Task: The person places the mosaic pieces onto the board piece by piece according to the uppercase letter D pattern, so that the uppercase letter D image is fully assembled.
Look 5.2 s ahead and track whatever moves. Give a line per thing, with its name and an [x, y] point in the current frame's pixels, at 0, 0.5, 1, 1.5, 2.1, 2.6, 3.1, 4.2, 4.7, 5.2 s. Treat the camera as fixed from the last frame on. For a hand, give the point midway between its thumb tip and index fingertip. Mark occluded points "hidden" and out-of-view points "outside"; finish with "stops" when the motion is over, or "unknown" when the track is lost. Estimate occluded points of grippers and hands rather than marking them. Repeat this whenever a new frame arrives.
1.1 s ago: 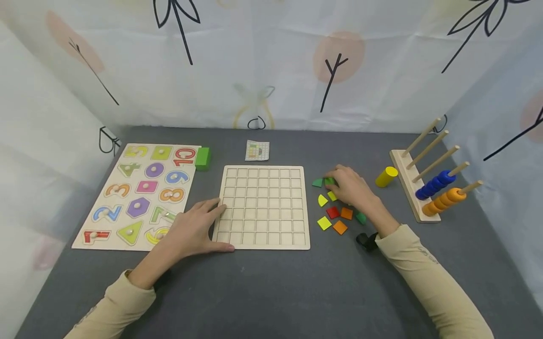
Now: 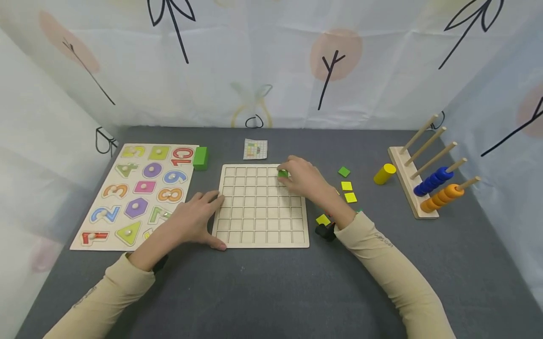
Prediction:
green square tile: [283, 173] [258, 176] [240, 179] stops
right hand: [276, 177] [251, 179] [234, 182] [232, 182] [234, 183] [235, 184] [243, 176] [327, 165] [338, 168] [341, 172]

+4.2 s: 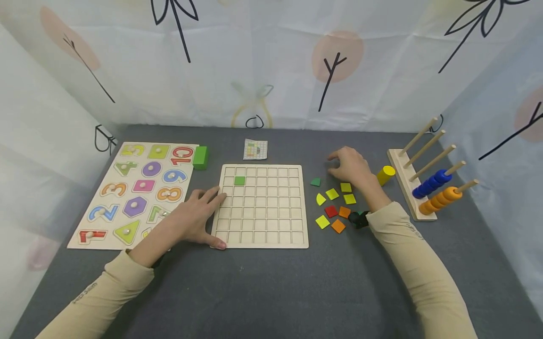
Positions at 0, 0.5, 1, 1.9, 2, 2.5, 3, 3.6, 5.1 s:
green square tile: hidden [342, 172] [343, 173] [318, 172] [314, 173] [291, 174] [265, 178] [252, 180] [250, 182]
right hand: [327, 166] [338, 169] [341, 174] [315, 172] [309, 173] [284, 176] [259, 177] [247, 182] [247, 185]

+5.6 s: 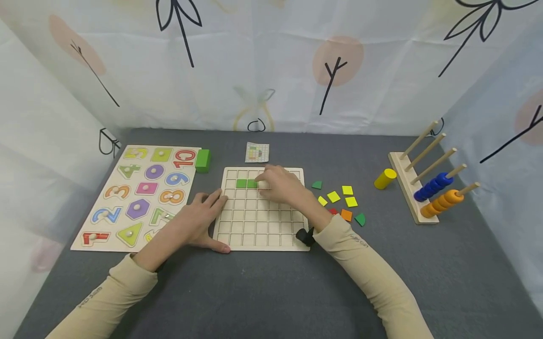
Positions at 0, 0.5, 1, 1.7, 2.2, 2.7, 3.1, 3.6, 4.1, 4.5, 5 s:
yellow square tile: [333, 197] hidden hidden [333, 196] [328, 194] [328, 193] [327, 193] [320, 185] [298, 180] [281, 181] [264, 184]
right hand: [257, 187] [284, 191] [314, 196] [328, 198] [325, 196] [327, 197] [325, 197] [317, 188] [294, 183] [277, 182] [262, 185]

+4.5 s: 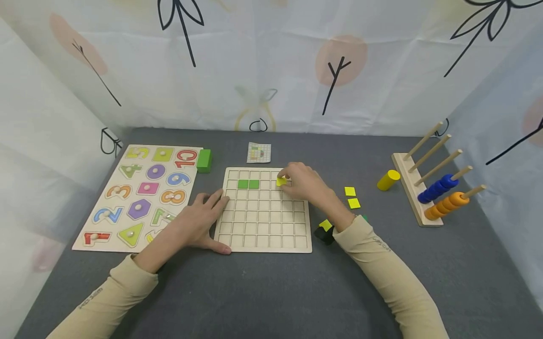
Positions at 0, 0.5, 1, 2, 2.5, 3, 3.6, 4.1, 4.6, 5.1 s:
yellow square tile: [283, 182] [266, 184] stops
right hand: [279, 182] [264, 186] [262, 185] [263, 188] [264, 187] [272, 185] [303, 188] [314, 191] stops

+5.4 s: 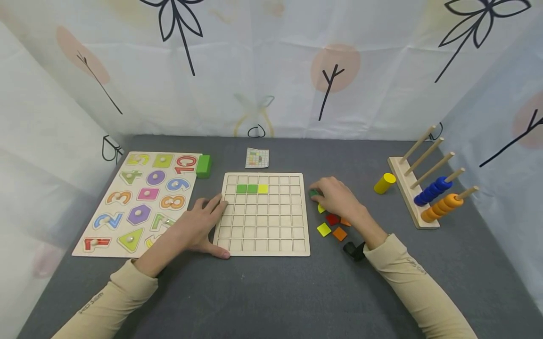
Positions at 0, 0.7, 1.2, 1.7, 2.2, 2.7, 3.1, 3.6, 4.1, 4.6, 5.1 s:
dark green quarter-circle tile: [314, 193] [299, 193] [277, 195] [269, 196] [273, 197] stops
right hand: [309, 196] [293, 196] [272, 198] [265, 201] [267, 203] [269, 205] [274, 205] [274, 204] [289, 204] [313, 213] [327, 222]

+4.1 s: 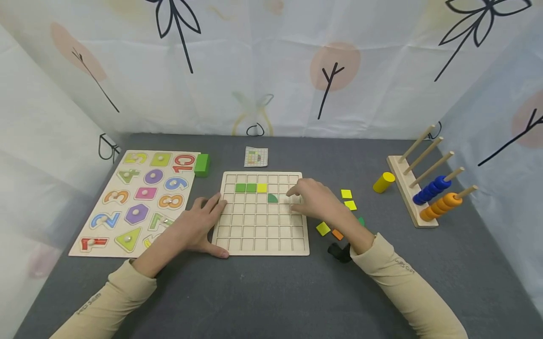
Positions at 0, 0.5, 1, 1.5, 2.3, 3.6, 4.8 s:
red square tile: [332, 217] [331, 217] [331, 217] [330, 215] [314, 210] [273, 207] [272, 208]
right hand: [289, 203] [312, 212] [326, 221] [325, 219] [308, 215] [269, 212] [271, 213]

